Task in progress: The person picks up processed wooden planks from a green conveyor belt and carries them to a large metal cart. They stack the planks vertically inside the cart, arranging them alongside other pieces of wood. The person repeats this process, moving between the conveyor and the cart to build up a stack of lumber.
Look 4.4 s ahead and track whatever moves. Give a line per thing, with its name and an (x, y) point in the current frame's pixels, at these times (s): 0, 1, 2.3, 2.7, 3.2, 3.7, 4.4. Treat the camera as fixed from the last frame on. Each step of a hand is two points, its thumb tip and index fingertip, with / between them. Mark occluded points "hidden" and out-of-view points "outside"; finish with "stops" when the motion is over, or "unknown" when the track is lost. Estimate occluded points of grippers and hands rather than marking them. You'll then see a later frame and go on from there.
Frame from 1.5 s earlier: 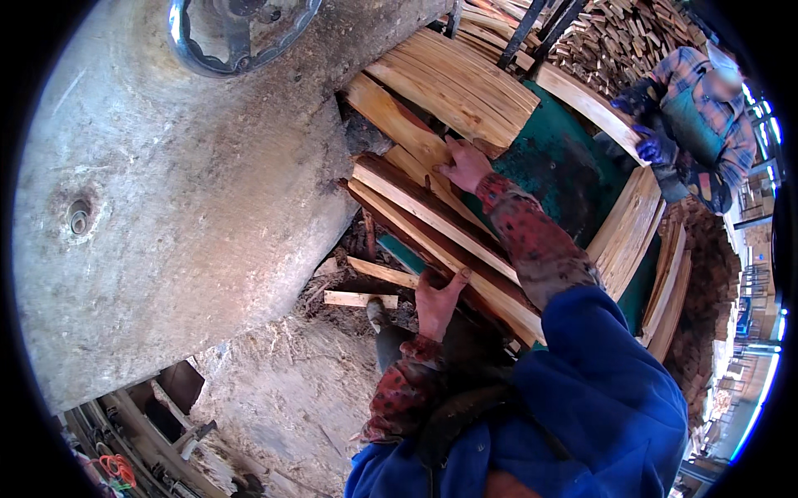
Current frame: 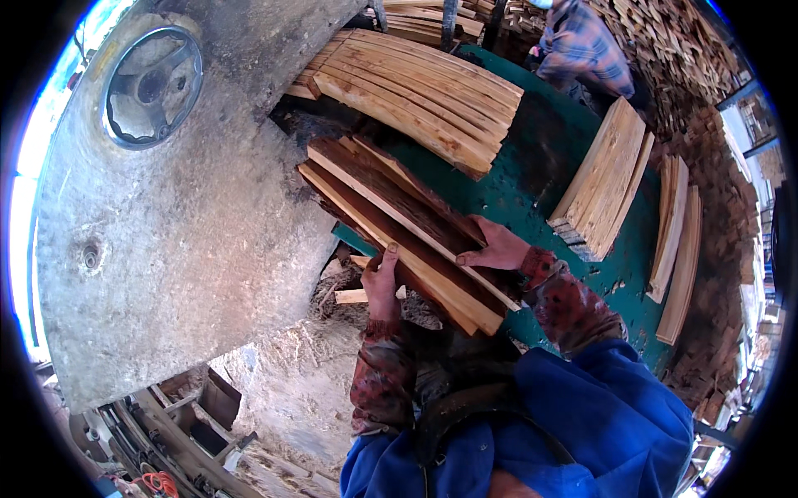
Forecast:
bundle of bark-edged planks: (405, 237) (400, 277) (597, 441) (589, 457) (597, 478) (620, 475) (637, 493)
narrow wooden plank: (405, 214) (415, 282) (616, 475) (605, 480) outside (630, 496) outside
orange-brown wooden slab: (421, 193) (443, 290) outside outside hidden hidden hidden
left hand: (391, 246)/(391, 248) (364, 287)/(400, 280) (594, 467)/(588, 458) (608, 475)/(599, 471) (617, 494)/(608, 492) (636, 491)/(629, 489) outside
right hand: (459, 262)/(470, 217) (410, 345)/(450, 304) outside (576, 495)/(573, 493) outside outside outside

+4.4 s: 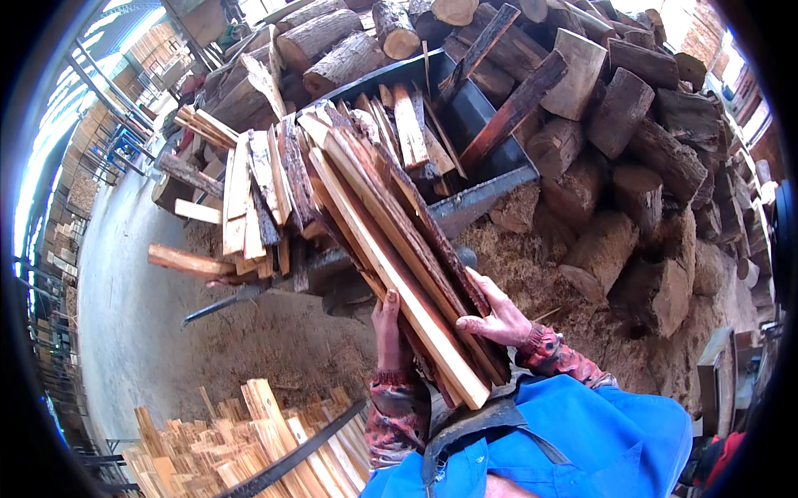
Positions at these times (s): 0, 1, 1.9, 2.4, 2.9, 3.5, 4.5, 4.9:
bundle of bark-edged planks: (397, 249) (341, 146) hidden hidden hidden hidden hidden hidden
left hand: (388, 290)/(401, 282) (426, 378)/(429, 384) (502, 427)/(506, 423) (517, 459)/(518, 453) (548, 461)/(547, 455) outside outside outside
right hand: (460, 326)/(467, 268) (462, 204)/(460, 189) (464, 212)/(451, 195) (444, 374)/(446, 368) (416, 470)/(410, 466) outside unknown

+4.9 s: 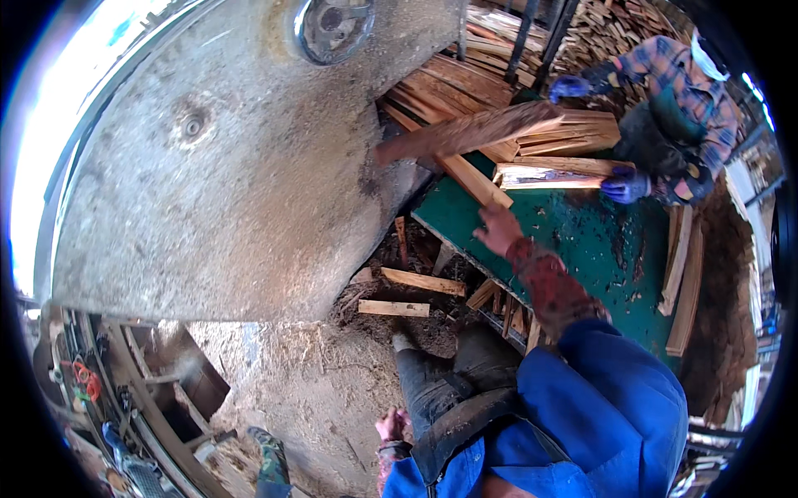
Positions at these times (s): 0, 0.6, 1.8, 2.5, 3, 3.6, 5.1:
long tapered wooden plank: (451, 159) (444, 161) (448, 162) (467, 210) (478, 213) stops
wide bark-covered slab: hidden (477, 173) (441, 237) (461, 243) stops
left hand: (394, 407)/(398, 414) (393, 301)/(392, 297) (432, 234)/(423, 225) (457, 235)/(445, 232) (456, 230)/(449, 231) (471, 253)/(466, 253) (475, 255)/(470, 250)
right hand: (478, 235)/(482, 214) (518, 148)/(548, 139) (465, 202)/(474, 166) (507, 227)/(497, 214) (503, 245)/(508, 217) (502, 256)/(496, 219) (493, 171)/(484, 170)

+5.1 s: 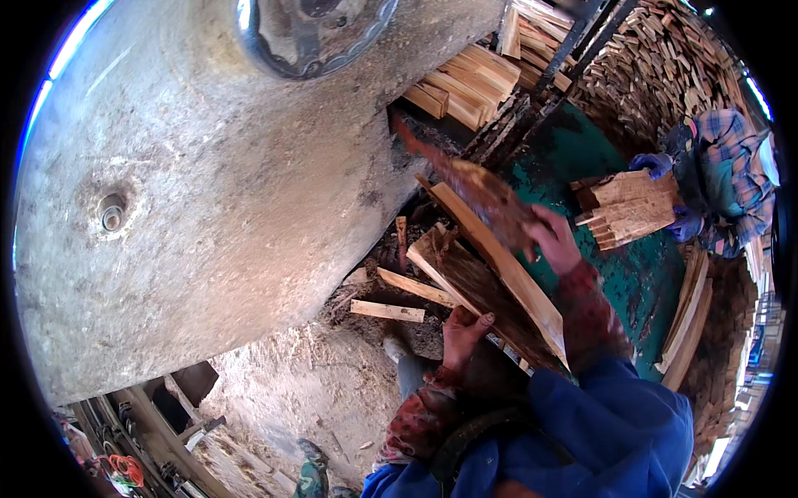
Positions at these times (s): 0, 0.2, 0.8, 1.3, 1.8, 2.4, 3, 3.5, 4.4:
long tapered wooden plank: (501, 264) (499, 254) (494, 250) (478, 232) (486, 240) (494, 248) (502, 256) (495, 250) (513, 271)
wide bark-covered slab: (480, 295) (480, 300) (476, 297) (471, 291) (474, 296) (485, 306) (482, 318) stops
thin jagged bark strip: (476, 189) (494, 266) (487, 267) (481, 266) (488, 269) (494, 275) (446, 209) (445, 203) (461, 227)
wide pale wooden plank: (424, 100) (424, 100) (424, 100) (424, 100) (464, 131) (556, 243) (515, 311) (527, 313) (554, 292)
left hand: (489, 315)/(484, 304) (485, 313)/(481, 304) (492, 305)/(482, 303) (491, 305)/(483, 299) (490, 304)/(482, 300) (482, 299)/(479, 307) (490, 302)/(478, 303) (489, 300)/(477, 306) (475, 300)/(466, 301)
right hand: (529, 227)/(517, 219) (549, 303)/(538, 295) (484, 175)/(488, 165) (464, 163)/(483, 140) (458, 155)/(461, 151) (571, 286)/(570, 285) (567, 349)/(573, 337) (528, 334)/(544, 293) (521, 335)/(537, 296)

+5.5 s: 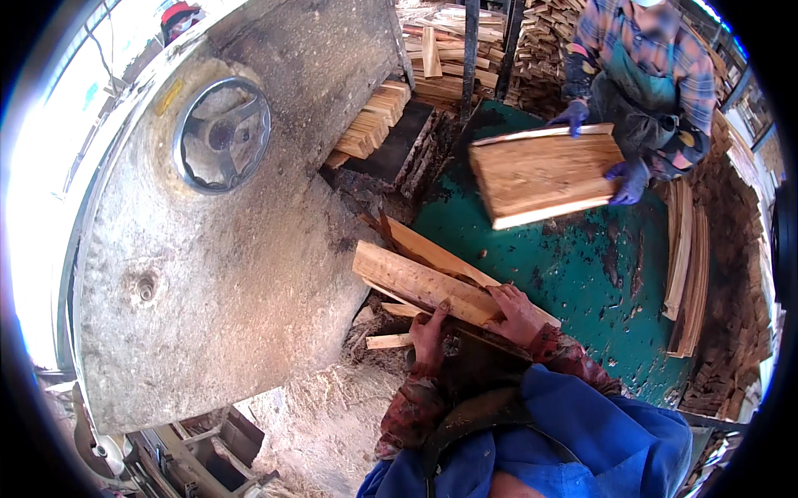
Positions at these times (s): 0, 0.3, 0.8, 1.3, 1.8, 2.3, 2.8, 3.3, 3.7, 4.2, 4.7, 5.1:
long tapered wooden plank: (464, 270) (460, 267) (443, 259) (422, 247) (463, 268) (467, 269) (471, 274) (466, 270) (447, 262) hidden hidden hidden
thin jagged bark strip: (401, 245) hidden hidden hidden (429, 262) (429, 263) (436, 267) (433, 267) hidden hidden hidden hidden
wide pale wooden plank: (434, 288) (433, 285) (421, 283) (430, 287) (449, 295) (448, 294) (451, 297) (448, 294) (448, 292) (442, 287) (436, 286) (443, 285)
thick bark-edged plank: hidden hidden hidden (401, 168) (401, 168) (459, 186) (533, 214) (508, 243) (397, 227) (374, 237) (353, 229) (376, 237)
dark rough bark slab: hidden hidden hidden hidden hidden hidden hidden hidden hidden hidden (351, 164) (367, 168)
right hand: (488, 324)/(490, 289) (481, 317)/(483, 287) (457, 305)/(454, 278) (415, 255)/(408, 225) (446, 204)/(420, 194) (499, 220)/(495, 217) (549, 222)/(559, 185) (552, 279)/(553, 247) (479, 262)/(474, 229) (400, 211)/(397, 194) (359, 186)/(342, 175) (401, 190)/(395, 177)

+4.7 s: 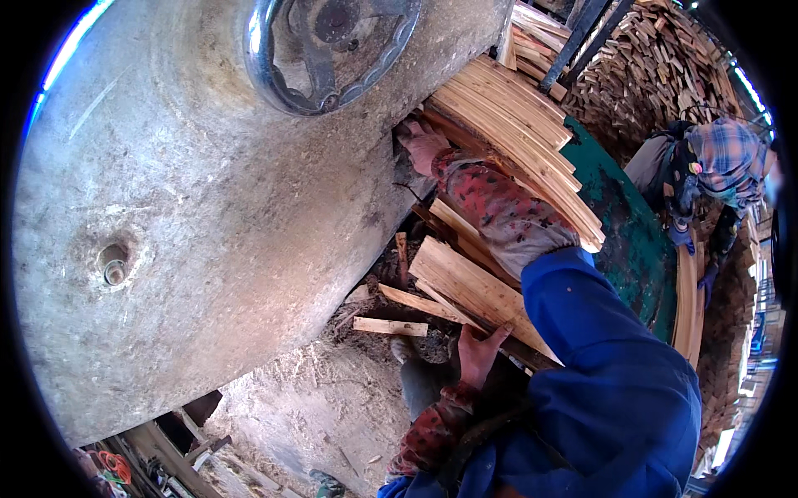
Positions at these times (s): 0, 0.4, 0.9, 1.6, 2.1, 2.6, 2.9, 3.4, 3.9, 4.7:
wide bark-covered slab: (480, 327) (476, 325) (494, 338) (497, 341) (488, 335) (479, 326) (483, 332) stops
wide pale wooden plank: (484, 296) (492, 298) (496, 306) (494, 307) (494, 302) (489, 298) (490, 301) stops
thick bark-edged plank: (464, 227) (500, 249) (544, 265) (518, 243) (501, 241) (482, 238) (488, 235) (525, 239) (532, 240) (522, 239)
dark rough bark slab: (414, 131) (444, 143) (518, 229) (526, 281) (522, 266) (503, 248) (525, 270) (533, 297) (528, 293) (524, 291)
slim bark-backed plank: hidden hidden hidden (436, 142) (436, 142) (431, 137) (473, 175) (534, 265) (525, 262) (526, 260)
dark reddish bark plank: hidden hidden (488, 133) (488, 133) (488, 133) (488, 133) (488, 133) (488, 133) (532, 168) (500, 160)
right hand: (417, 159)/(399, 140) (478, 181)/(473, 164) (599, 287)/(596, 281) (613, 346)/(610, 340) (490, 197)/(488, 182) (456, 162)/(450, 151) (524, 217)/(515, 201) (598, 335)/(593, 319) (541, 189)/(542, 187) (505, 218)/(515, 183)

